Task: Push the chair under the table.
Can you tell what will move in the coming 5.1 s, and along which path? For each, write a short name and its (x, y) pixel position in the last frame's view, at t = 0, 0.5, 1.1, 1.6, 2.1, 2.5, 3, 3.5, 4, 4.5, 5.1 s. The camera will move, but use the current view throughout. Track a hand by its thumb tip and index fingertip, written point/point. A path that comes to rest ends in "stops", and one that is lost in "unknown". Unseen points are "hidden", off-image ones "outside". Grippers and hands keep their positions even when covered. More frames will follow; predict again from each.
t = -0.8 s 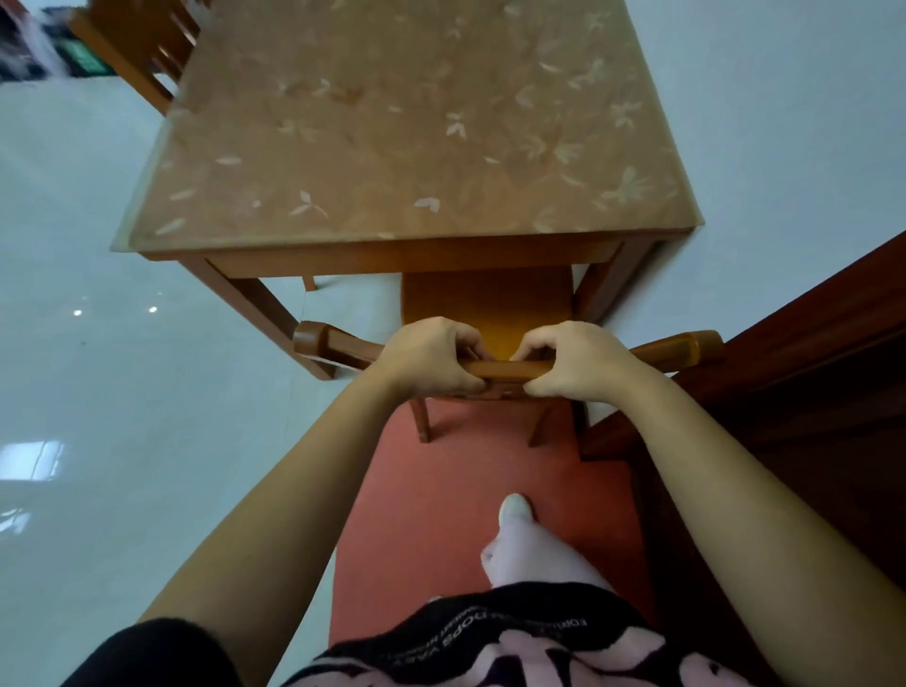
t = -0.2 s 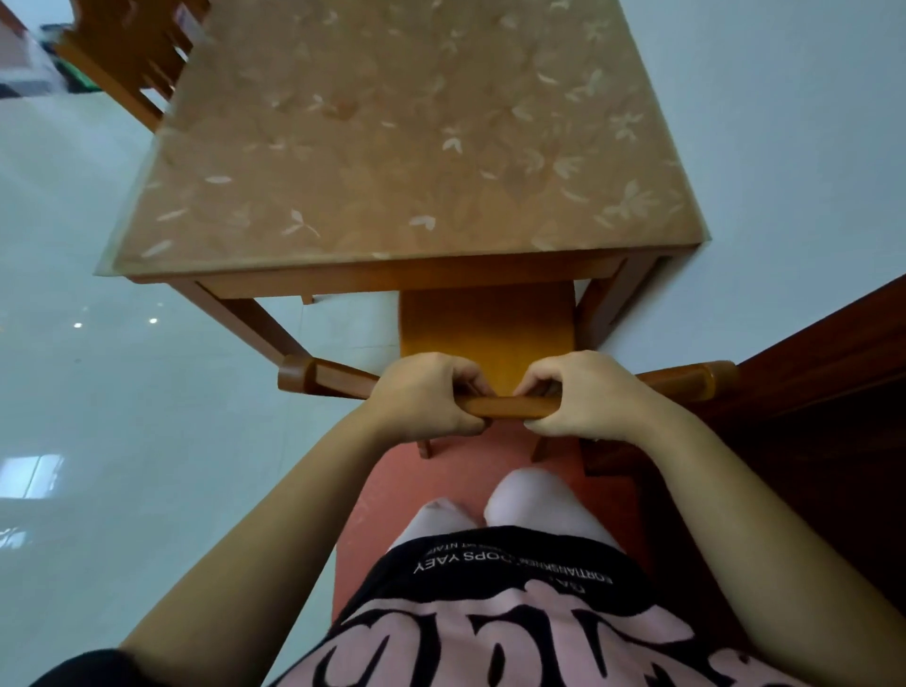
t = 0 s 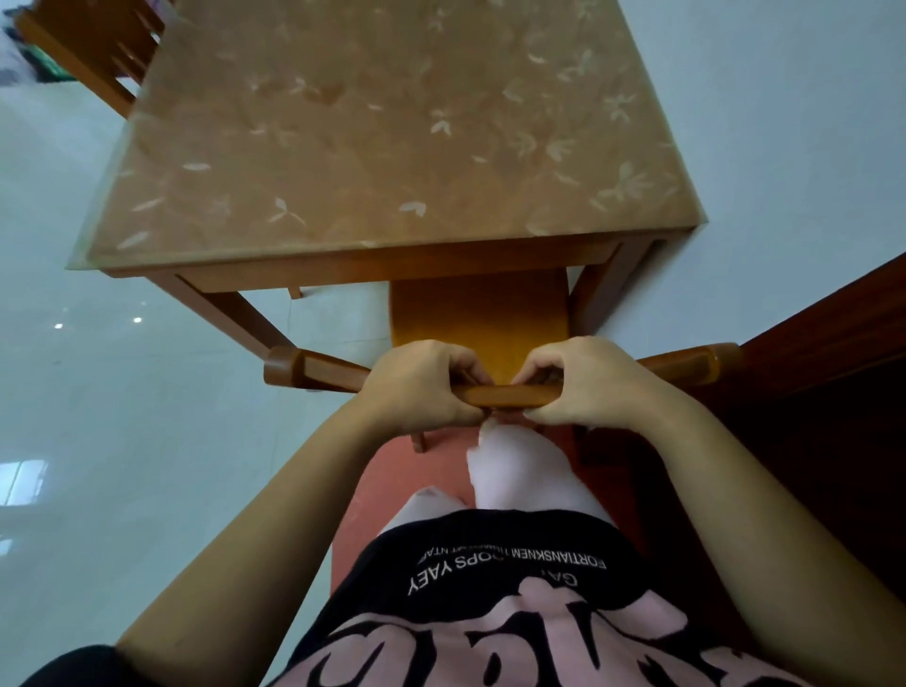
wooden dining chair: (503, 388) (507, 356) (523, 251) (534, 226) (536, 226) (482, 215) (482, 215) (482, 215) hidden hidden hidden
left hand: (489, 410)/(492, 393) (485, 381)/(497, 364) (507, 267)/(513, 259) (520, 241)/(527, 230) (527, 231)/(525, 222) (455, 227)/(437, 196) (219, 207)/(197, 197) outside outside outside outside
right hand: (521, 412)/(508, 391) (527, 381)/(513, 365) (545, 274)/(526, 259) (556, 243)/(536, 229) (551, 235)/(537, 224) (500, 207)/(498, 174) (274, 193)/(259, 149) outside outside outside outside

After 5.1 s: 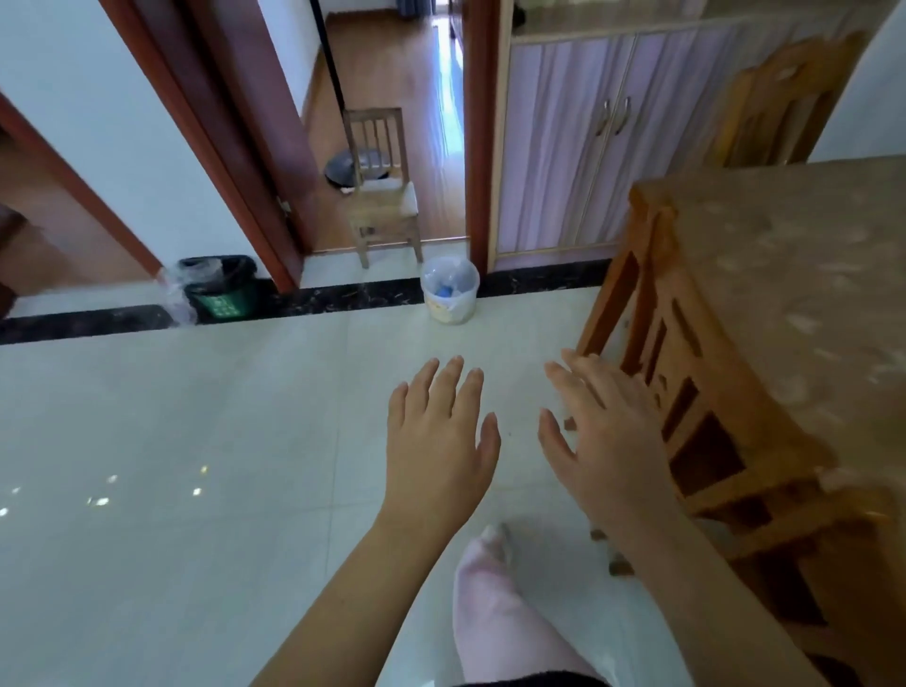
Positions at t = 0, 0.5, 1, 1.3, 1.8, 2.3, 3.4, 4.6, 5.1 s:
wooden dining chair: (783, 102) (783, 102) (783, 102) (783, 102) (783, 102) (789, 90) (782, 104) (842, 123) (867, 123)
left hand: (480, 422)/(467, 381) (518, 190)/(514, 165) (560, 58)/(563, 61) (628, 47)/(633, 48) (738, 20)/(750, 22) (787, 42)/(805, 50) (797, 43)/(796, 68) (868, 58)/(869, 80) (901, 60)/(901, 83)
right hand: (540, 418)/(553, 373) (557, 186)/(568, 164) (585, 72)/(600, 59) (655, 53)/(673, 42) (751, 38)/(776, 31) (783, 43)/(807, 52) (786, 49)/(801, 59) (858, 70)/(869, 75) (892, 69)/(905, 75)

